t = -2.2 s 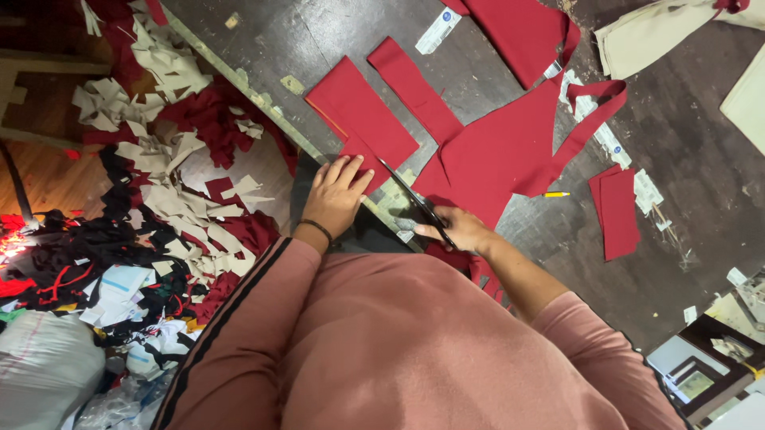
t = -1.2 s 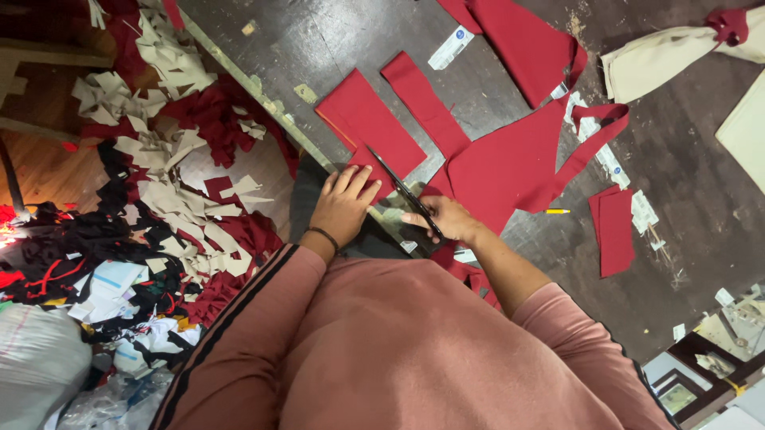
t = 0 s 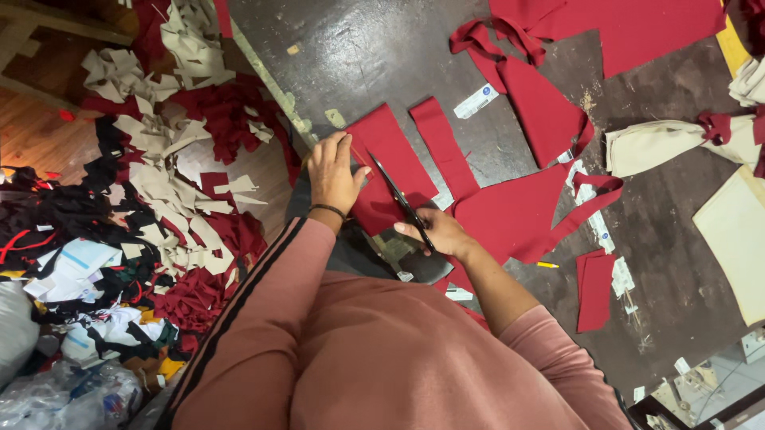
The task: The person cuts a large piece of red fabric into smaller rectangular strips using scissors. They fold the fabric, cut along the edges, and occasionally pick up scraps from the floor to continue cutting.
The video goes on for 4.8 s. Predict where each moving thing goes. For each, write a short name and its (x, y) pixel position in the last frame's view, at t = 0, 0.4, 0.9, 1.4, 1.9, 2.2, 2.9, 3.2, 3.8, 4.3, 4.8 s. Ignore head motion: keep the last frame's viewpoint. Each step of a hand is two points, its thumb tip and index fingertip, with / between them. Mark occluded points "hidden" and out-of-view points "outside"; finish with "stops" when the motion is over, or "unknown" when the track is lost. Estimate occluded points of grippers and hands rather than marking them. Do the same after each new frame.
black tailor scissors: (404, 203) (396, 192) (389, 180) (396, 206) (344, 223) (345, 222) (337, 233) (343, 224) (348, 227) (353, 219) (357, 216)
short red fabric rectangle: (392, 155) (391, 155) (393, 151) (400, 158) (395, 164) (400, 165) (395, 166) (392, 169) (391, 174) stops
left hand: (365, 171)/(349, 138) (365, 172)/(348, 138) (365, 172)/(348, 138) (360, 116)/(364, 110) (370, 124)/(383, 105) (373, 138)/(375, 128) (365, 153)/(367, 150) (362, 161)/(365, 158) (362, 170)/(363, 168) (363, 174)/(365, 171) (367, 173)/(368, 167)
right hand: (397, 231)/(413, 235) (387, 219)/(407, 225) (382, 209)/(398, 212) (377, 237)/(389, 243) (305, 242)/(311, 257) (300, 247)/(318, 256) (301, 270)/(323, 265) (306, 259)/(330, 260) (309, 250)/(331, 264) (316, 246)/(335, 256) (323, 243)/(337, 255)

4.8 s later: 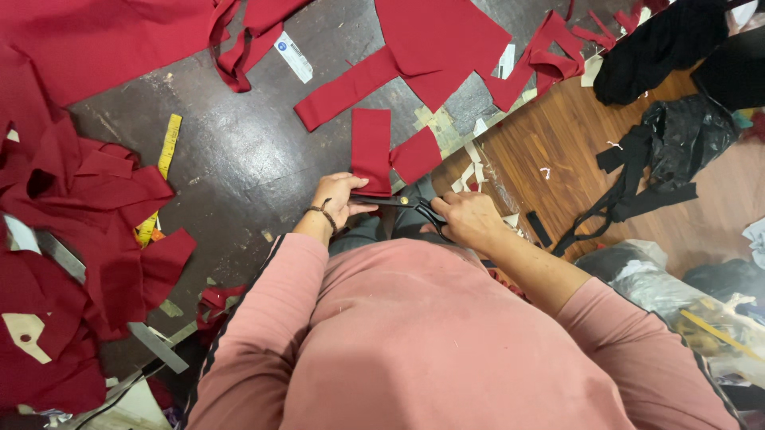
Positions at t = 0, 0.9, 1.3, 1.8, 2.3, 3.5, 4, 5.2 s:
black tailor scissors: (405, 202) (606, 27) outside outside outside stops
short red fabric rectangle: (371, 152) outside outside outside outside outside (409, 43) outside
folded red fabric rectangle: (371, 154) outside outside stops
large irregular red fabric piece: (438, 42) (438, 42) (438, 42) (438, 42) (438, 42) (438, 42) (399, 24) (404, 58)
wide red fabric strip: (345, 90) (345, 90) (345, 90) (331, 108) (307, 114) (307, 114) (307, 114) (337, 165)
left hand: (368, 179)/(363, 177) outside outside (369, 93)/(357, 68) (404, 118)/(401, 102) (408, 94)/(407, 86) (401, 102)/(400, 94) (365, 166)/(359, 141)
right hand: (432, 225)/(444, 213) (579, 97)/(593, 91) outside/(644, 8) outside outside outside (443, 65)/(444, 66) (438, 105)/(430, 106)

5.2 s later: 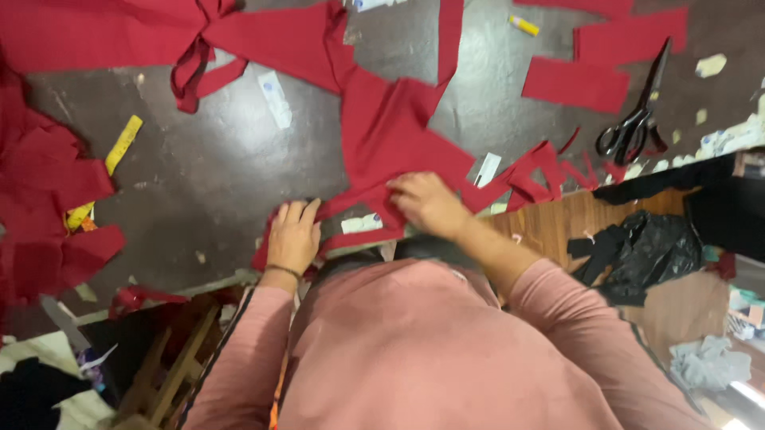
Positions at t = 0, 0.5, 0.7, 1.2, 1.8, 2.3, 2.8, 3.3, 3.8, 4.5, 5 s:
black tailor scissors: (643, 107) (646, 112) (646, 112) (401, 255) (378, 236) (490, 184) (488, 125) (468, 85) (509, 132) stops
large irregular red fabric piece: (388, 137) (396, 146) (396, 146) (396, 146) (396, 146) (396, 146) (400, 146) (385, 144) (375, 152) (374, 159) (365, 165)
wide red fabric strip: (277, 233) (278, 234) (275, 234) (273, 238) (267, 242) (208, 253) stops
left hand: (317, 225)/(318, 201) (322, 234)/(326, 217) (317, 230)/(324, 216) (322, 230)/(324, 215) (320, 236)/(324, 229) (291, 128)/(299, 114) (385, 153)/(395, 104) (340, 170)/(320, 147) (247, 186)/(236, 178) (296, 207)/(308, 185) (298, 202)/(296, 199)
right hand: (398, 205)/(393, 200) (610, 138)/(630, 142) (638, 134)/(630, 132) (418, 280)/(424, 278) (381, 260)/(396, 259) (476, 207)/(494, 214) (482, 159)/(497, 161) (467, 128)/(491, 117) (498, 178)/(525, 166) (435, 209)/(435, 207) (410, 181)/(411, 154)

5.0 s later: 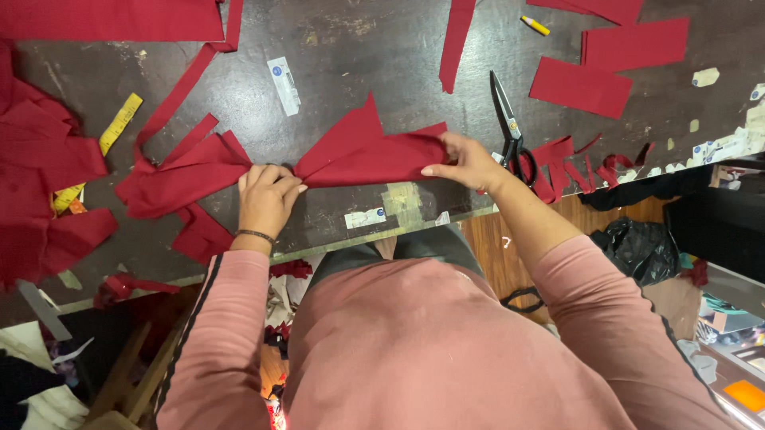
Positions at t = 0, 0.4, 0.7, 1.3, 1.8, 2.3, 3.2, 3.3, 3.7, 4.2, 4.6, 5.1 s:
short red fabric rectangle: (580, 87) (580, 87) (580, 87) (580, 87) (580, 87) (580, 87) (377, 158) (370, 148) (372, 140) (385, 159) (387, 162) (544, 45)
large irregular red fabric piece: (373, 155) (369, 141) (370, 139) (367, 141) (357, 168) (355, 159) (391, 100) (391, 100) (391, 100) (391, 100) (391, 100) (396, 111)
left hand: (302, 190)/(300, 186) (294, 179)/(288, 177) (294, 178)/(286, 177) (296, 190)/(290, 188) (283, 187)/(286, 168) (330, 155)/(322, 119) (344, 156)/(349, 160) (364, 161)/(351, 161) (340, 162)/(336, 159) (344, 176)/(336, 177) (345, 178)/(335, 179) (364, 177)/(360, 159)
right hand: (418, 173)/(419, 146) (419, 127)/(430, 121) (412, 122)/(423, 117) (422, 145)/(430, 135) (422, 204)/(423, 207) (403, 198)/(395, 192) (392, 168)/(395, 161) (419, 150)/(419, 151) (409, 126)/(417, 121) (430, 156)/(439, 148) (435, 158)/(443, 149) (604, 65)/(617, 56)

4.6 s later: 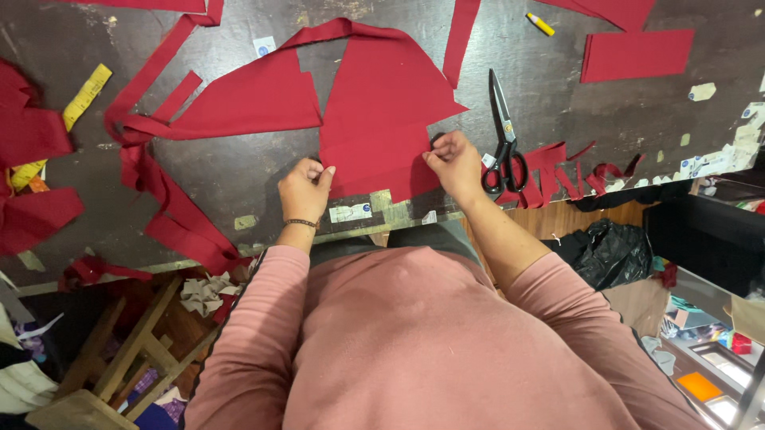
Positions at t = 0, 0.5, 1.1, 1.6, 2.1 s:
short red fabric rectangle: (377, 155) (549, 46) (597, 41) (597, 41) hidden
large irregular red fabric piece: (385, 93) (389, 105) (369, 193) (367, 277) (418, 388)
long narrow red fabric strip: (460, 39) (460, 39) outside (448, 1) (381, 116)
left hand: (331, 170)/(321, 170) (351, 172)/(348, 152) (374, 254)/(369, 257) (385, 318)/(377, 319) (439, 395)/(435, 392)
right hand: (426, 155)/(435, 146) (606, 74)/(620, 66) (453, 88)/(442, 63) (426, 89)/(420, 86) (345, 192)/(333, 184)

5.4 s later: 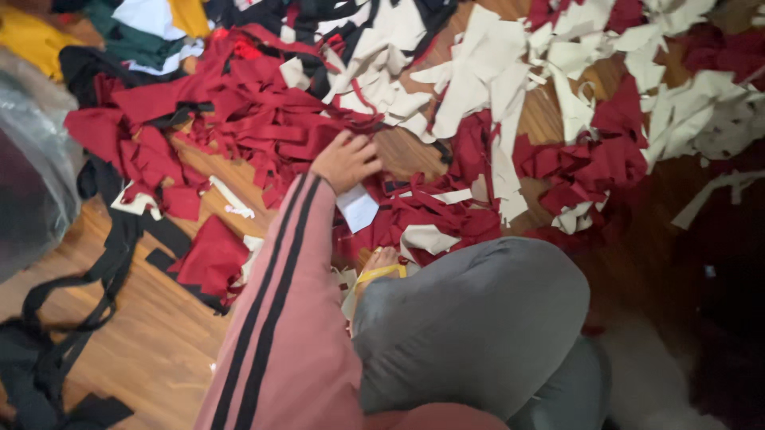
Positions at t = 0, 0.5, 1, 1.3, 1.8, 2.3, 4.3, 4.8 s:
long ragged red fabric scrap: (287, 119) (360, 90) hidden hidden hidden hidden hidden hidden
left hand: (371, 165)/(375, 163) (400, 8)/(381, 27) unknown

